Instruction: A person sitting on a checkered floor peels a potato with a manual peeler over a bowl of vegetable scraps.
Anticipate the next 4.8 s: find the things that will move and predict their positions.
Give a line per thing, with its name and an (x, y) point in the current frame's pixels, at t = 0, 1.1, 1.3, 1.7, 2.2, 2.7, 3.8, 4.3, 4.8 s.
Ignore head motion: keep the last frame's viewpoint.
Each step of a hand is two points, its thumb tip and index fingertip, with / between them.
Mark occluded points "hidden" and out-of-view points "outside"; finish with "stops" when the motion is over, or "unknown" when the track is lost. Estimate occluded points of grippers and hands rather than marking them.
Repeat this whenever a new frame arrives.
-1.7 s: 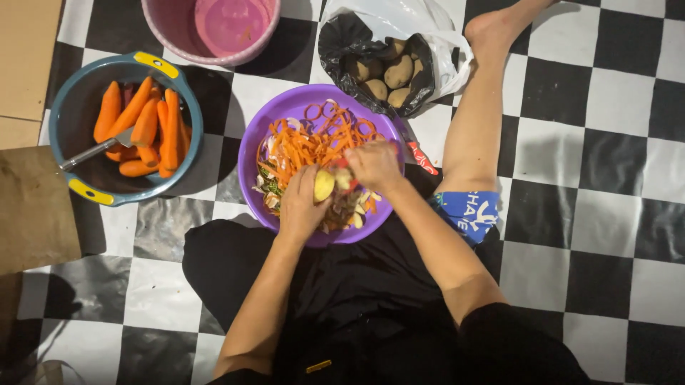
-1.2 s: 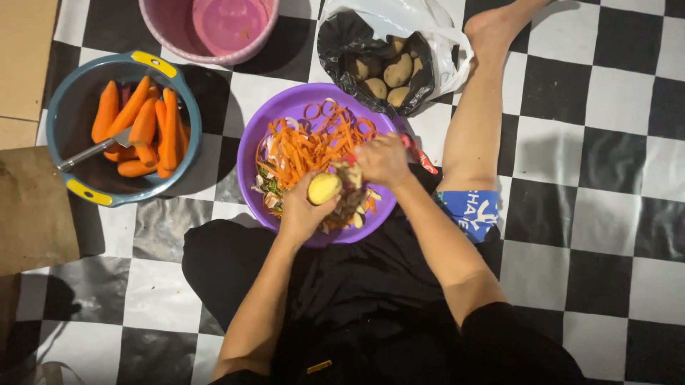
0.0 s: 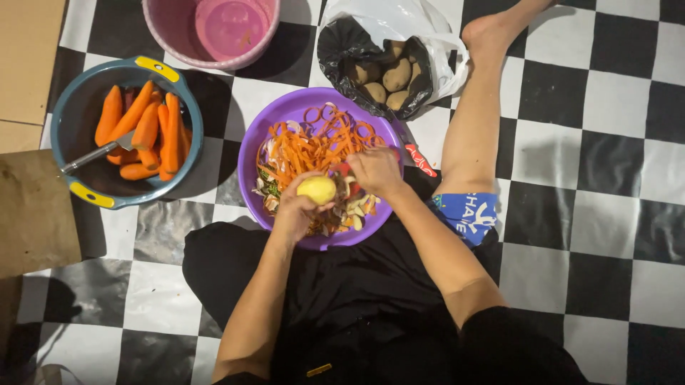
red vegetable peeler: (349, 174) (344, 194) (343, 189) (335, 207) (335, 201) (346, 171) (335, 170) (341, 168) (342, 163)
small round potato: (317, 190) (227, 40) (242, 45) (248, 21) stops
larger oval potato: hidden hidden hidden hidden hidden (288, 170) (304, 188) stops
left hand: (315, 204)/(318, 170) (243, 49)/(212, 27) (280, 52)/(253, 20) (379, 87)/(394, 67) (387, 75)/(395, 71) (317, 180)/(292, 156) (310, 186)/(290, 169) (315, 198)/(287, 181) (317, 192)/(293, 173)
right hand: (350, 155)/(361, 170) (345, 178)/(354, 187) (343, 173)/(356, 184) (343, 185)/(345, 191) (343, 186)/(346, 192) (347, 149)/(363, 162) (337, 151)/(348, 163) (343, 149)/(355, 162) (345, 144)/(358, 159)

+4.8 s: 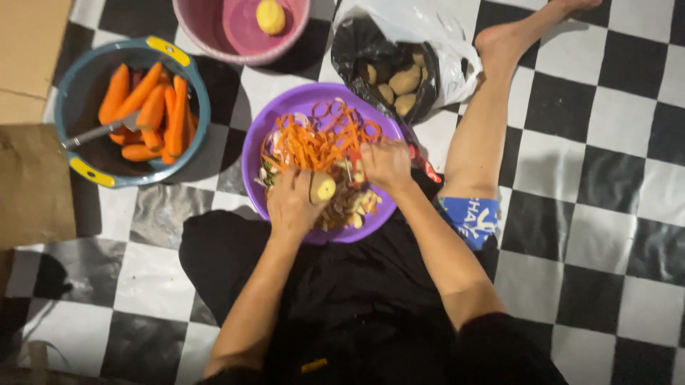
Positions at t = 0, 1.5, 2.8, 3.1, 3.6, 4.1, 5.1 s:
red vegetable peeler: (358, 164) (341, 179) (344, 168) (337, 186) (354, 168) stops
larger oval potato: (321, 188) (322, 188) (310, 177) (315, 189) stops
left hand: (331, 193)/(309, 172) (332, 200)/(325, 168) (330, 190)/(306, 163) (325, 205)/(310, 169) (331, 207)/(320, 174) (334, 204)/(321, 170) (330, 200)/(317, 170)
right hand: (362, 145)/(373, 160) (343, 160)/(356, 174) (344, 155)/(344, 166) (332, 160)/(340, 185) (357, 151)/(371, 164) stops

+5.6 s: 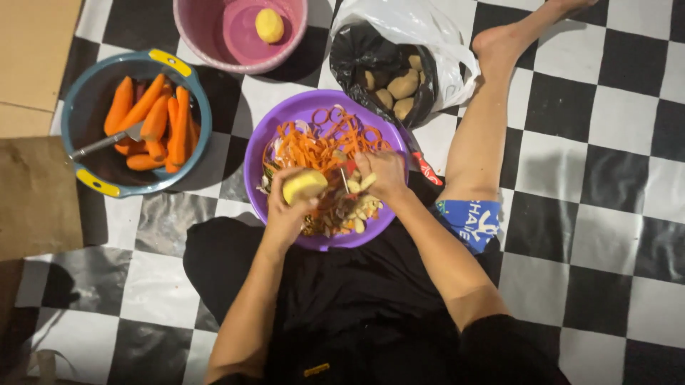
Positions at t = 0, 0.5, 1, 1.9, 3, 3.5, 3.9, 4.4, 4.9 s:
red vegetable peeler: (352, 174) (344, 181) (355, 166) (354, 168) (341, 183) (347, 182) (349, 182) (357, 171) (344, 185)
larger oval potato: (304, 187) (315, 190) (325, 195) (328, 196) (325, 196) (319, 184) (318, 189) (325, 198) (326, 196)
left hand: (318, 198)/(297, 167) (338, 207)/(314, 162) (341, 215)/(318, 177) (340, 215)/(323, 174) (337, 206)/(324, 171) (310, 176)/(313, 171) (334, 205)/(313, 176) (342, 215)/(327, 181) (341, 210)/(329, 176)
right hand: (355, 155)/(368, 171) (347, 160)/(362, 179) (360, 152)/(373, 165) (358, 153)/(368, 162) (342, 161)/(357, 172) (345, 154)/(349, 176) (352, 159)/(365, 175) (360, 153)/(374, 161) (341, 164)/(353, 177)

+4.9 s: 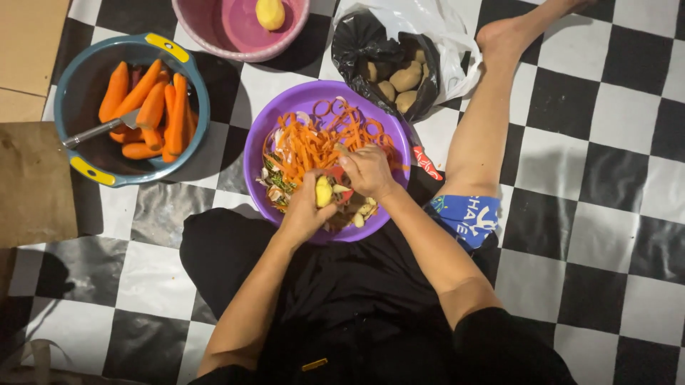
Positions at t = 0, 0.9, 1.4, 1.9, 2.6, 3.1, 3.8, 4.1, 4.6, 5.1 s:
red vegetable peeler: (341, 180) (346, 174) (332, 184) (346, 174) (353, 166) (344, 177) (334, 186) (339, 186) (353, 170) (344, 180)
larger oval potato: (323, 191) (321, 190) (316, 188) (316, 186) (305, 181) (308, 183) (319, 191) (320, 194) (316, 188) (320, 192)
left hand: (339, 206)/(326, 171) (333, 198)/(321, 167) (336, 203)/(312, 167) (329, 199)/(310, 166) (314, 201)/(297, 162) (320, 187)/(309, 167) (329, 207)/(313, 169) (330, 211)/(317, 169) (335, 204)/(305, 159) (332, 205)/(320, 175)
right hand: (339, 159)/(351, 171) (349, 154)/(356, 167) (333, 162)/(344, 168) (345, 150)/(359, 167) (356, 147)/(367, 159) (346, 158)/(359, 174) (335, 163)/(348, 170) (337, 165)/(349, 172) (355, 151)/(366, 165) (343, 159)/(356, 170)

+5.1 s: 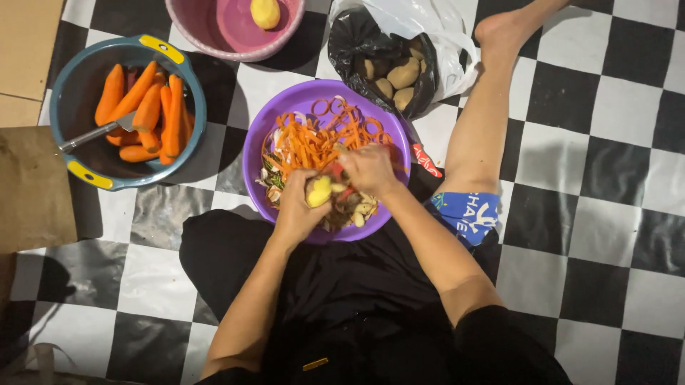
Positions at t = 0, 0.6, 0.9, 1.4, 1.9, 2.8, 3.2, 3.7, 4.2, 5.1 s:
red vegetable peeler: (341, 178) (339, 180) (348, 164) (335, 180) (340, 168) (331, 189) (342, 180) (348, 168) (331, 186) (338, 173)
larger oval potato: (318, 190) (311, 187) (312, 187) (304, 181) (318, 191) (316, 193) (319, 192) (306, 183) (317, 193) (319, 188)
left hand: (330, 204)/(317, 174) (326, 200)/(304, 167) (328, 203)/(306, 169) (327, 194)/(296, 161) (328, 209)/(319, 169) (331, 206)/(314, 172) (332, 207)/(318, 169) (326, 200)/(302, 162) (337, 210)/(316, 174) (327, 203)/(316, 169)
right hand: (340, 157)/(354, 168) (339, 159)/(356, 170) (350, 152)/(361, 159) (337, 159)/(351, 170) (338, 154)/(350, 161) (329, 168)/(345, 176) (342, 157)/(352, 169) (352, 146)/(367, 162) (329, 167)/(342, 170) (341, 155)/(353, 164)

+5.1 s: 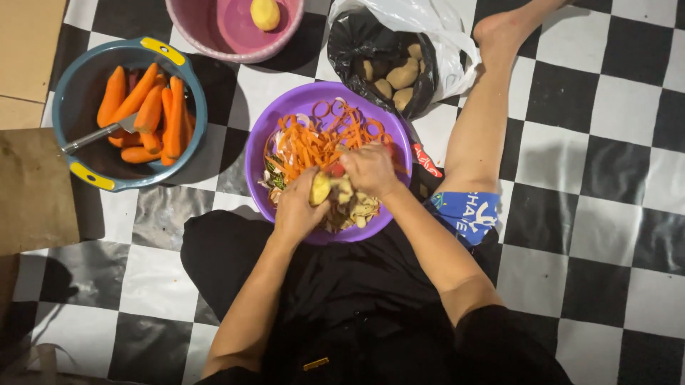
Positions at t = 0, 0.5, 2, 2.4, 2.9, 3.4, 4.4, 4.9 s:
red vegetable peeler: (339, 174) (354, 164) (347, 169) (350, 168) (353, 162) (349, 160) (375, 168) (369, 174)
larger oval potato: (320, 188) (313, 185) (304, 180) (304, 181) (310, 180) (308, 179) (280, 3) (280, 3)
left hand: (328, 204)/(318, 170) (331, 195)/(315, 162) (313, 197)/(295, 168) (314, 200)/(296, 166) (321, 197)/(303, 165) (321, 196)/(301, 163) (392, 84)/(396, 67) (405, 60)/(382, 54)
right hand: (342, 156)/(353, 165) (360, 149)/(369, 162) (353, 147)/(363, 166) (357, 150)/(370, 169) (360, 151)/(370, 161) (353, 149)/(364, 162) (324, 169)/(333, 181) (334, 187)/(339, 192)

